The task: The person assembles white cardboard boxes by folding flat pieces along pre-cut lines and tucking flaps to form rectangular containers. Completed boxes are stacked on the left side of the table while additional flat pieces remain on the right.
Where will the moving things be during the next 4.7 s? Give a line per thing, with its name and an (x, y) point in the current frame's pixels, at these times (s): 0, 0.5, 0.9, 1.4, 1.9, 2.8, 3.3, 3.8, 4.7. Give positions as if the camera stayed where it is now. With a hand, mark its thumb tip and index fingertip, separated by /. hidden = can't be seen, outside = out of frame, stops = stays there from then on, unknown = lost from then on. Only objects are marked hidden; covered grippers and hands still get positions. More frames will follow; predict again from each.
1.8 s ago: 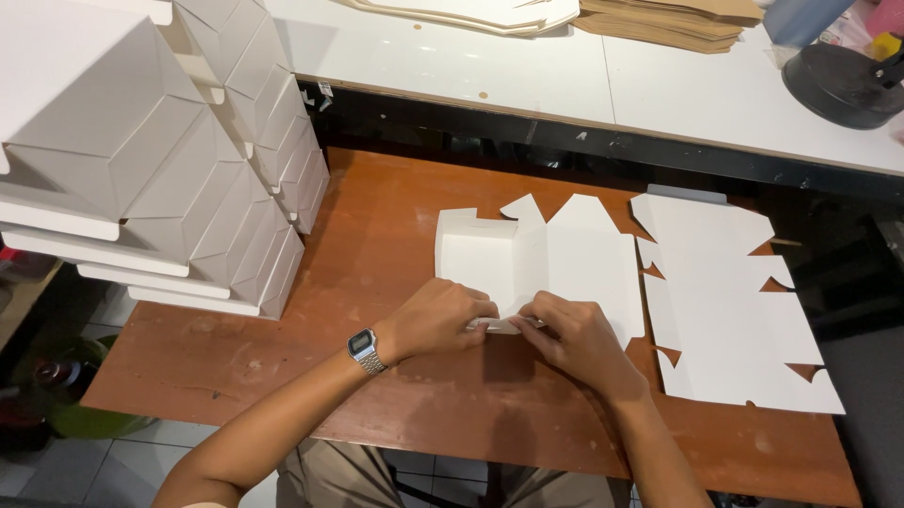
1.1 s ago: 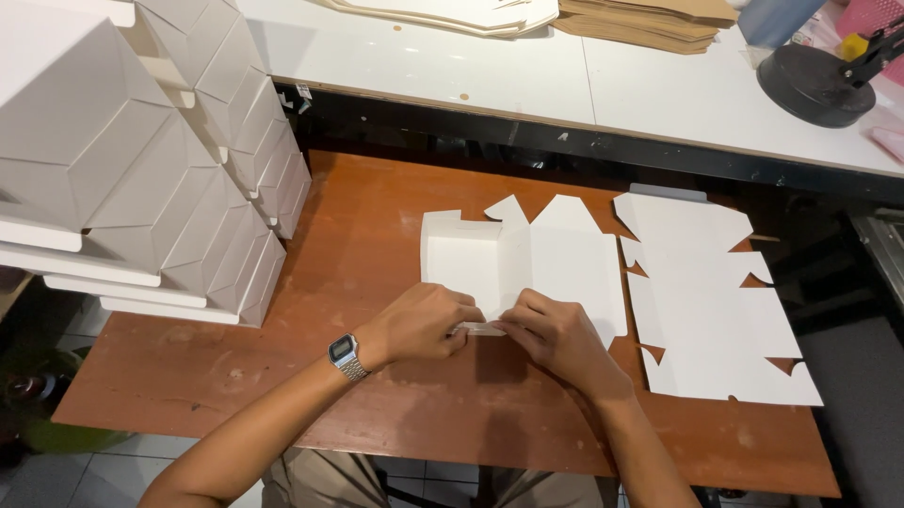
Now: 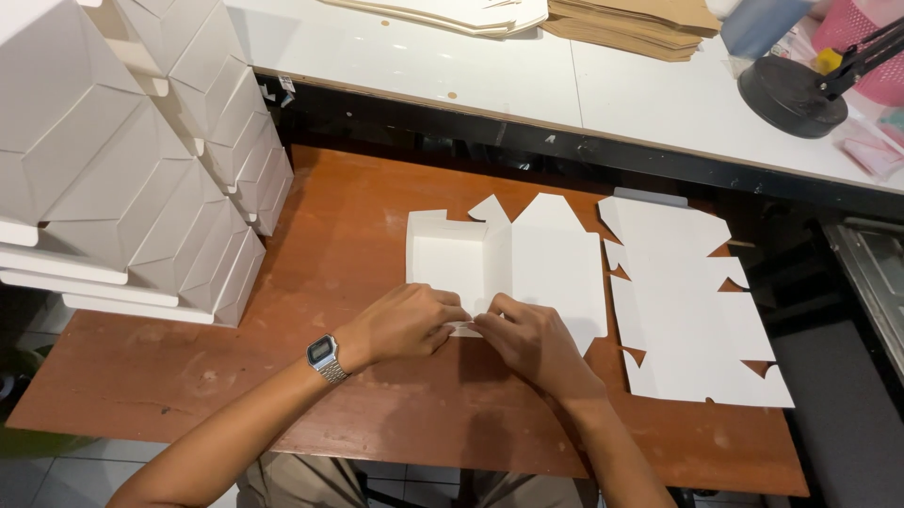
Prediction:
white cardboard box with lid: (494, 268) (490, 262) (487, 259) (486, 264) (471, 277) (471, 293) (464, 250) (446, 250) (425, 266)
left hand: (446, 329)/(455, 327) (443, 331)/(453, 312) (435, 326)/(450, 318) (427, 249)/(435, 239) (394, 214)/(411, 218) (442, 355)/(452, 346) (465, 287)/(459, 264) (465, 306)/(453, 293) (469, 305)/(456, 311)
right hand: (475, 323)/(478, 331) (483, 323)/(481, 327) (474, 320)/(466, 323) (480, 324)/(463, 325) (540, 306)/(527, 296) (561, 306)/(544, 271) (522, 327)/(531, 318) (460, 340)/(492, 300) (471, 334)/(479, 299)

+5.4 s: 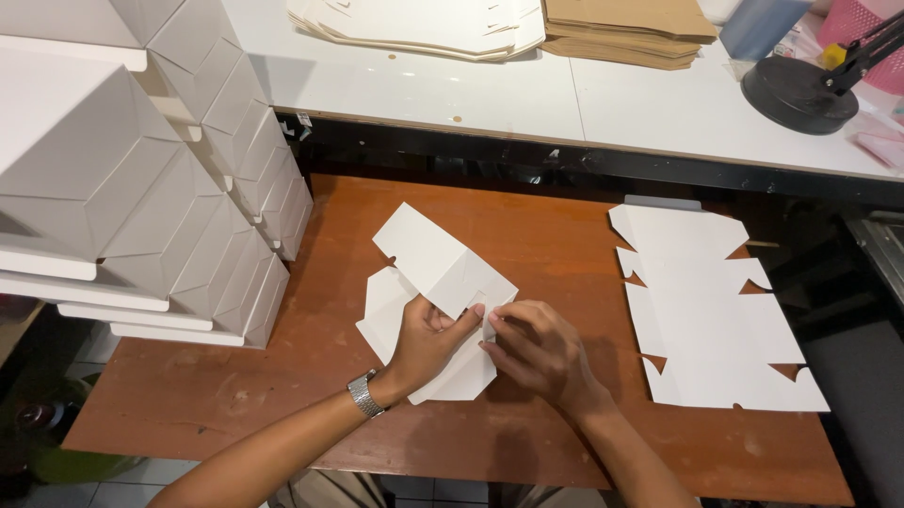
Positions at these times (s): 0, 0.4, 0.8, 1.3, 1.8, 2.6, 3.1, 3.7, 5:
white cardboard box with lid: (438, 282) (436, 283) (439, 282) (444, 285) (464, 277) (496, 272) (496, 284) stops
left hand: (475, 317)/(467, 305) (467, 315)/(463, 310) (465, 301)/(472, 300) (474, 323)/(471, 326) (492, 321)/(496, 311) (397, 256)/(404, 239) (446, 338)/(454, 245) (407, 244)/(439, 232) (429, 260)/(440, 242)
right hand: (486, 340)/(488, 320) (487, 337)/(486, 314) (488, 334)/(487, 314) (489, 329)/(493, 311) (500, 328)/(554, 261) (557, 294)/(568, 303) (553, 284)/(566, 248) (536, 302)/(527, 262) (561, 278)/(557, 253)

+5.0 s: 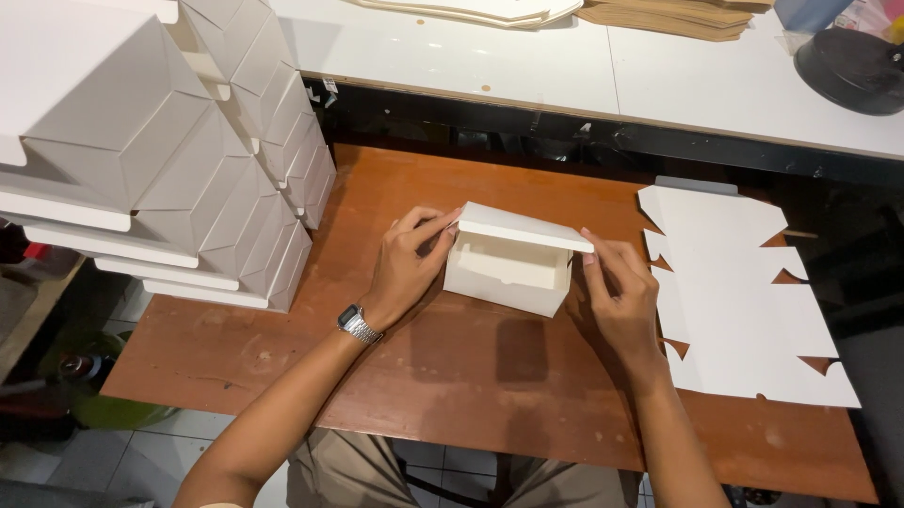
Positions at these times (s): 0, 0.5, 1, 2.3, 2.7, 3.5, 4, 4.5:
white cardboard box with lid: (511, 260) (514, 256) (516, 252) (524, 252) (525, 236) (522, 300) (511, 228) (517, 256)
left hand: (451, 231)/(463, 214) (459, 241)/(464, 212) (465, 256)/(465, 220) (476, 281)/(484, 221) (492, 273)/(481, 224) (523, 329)/(510, 249) (493, 280)/(476, 203) (502, 296)/(501, 243)
right hand: (586, 256)/(582, 229) (573, 265)/(572, 238) (567, 281)/(570, 252) (531, 306)/(576, 259) (501, 304)/(579, 247) (541, 341)/(557, 227) (622, 250)/(651, 205) (526, 334)/(547, 241)

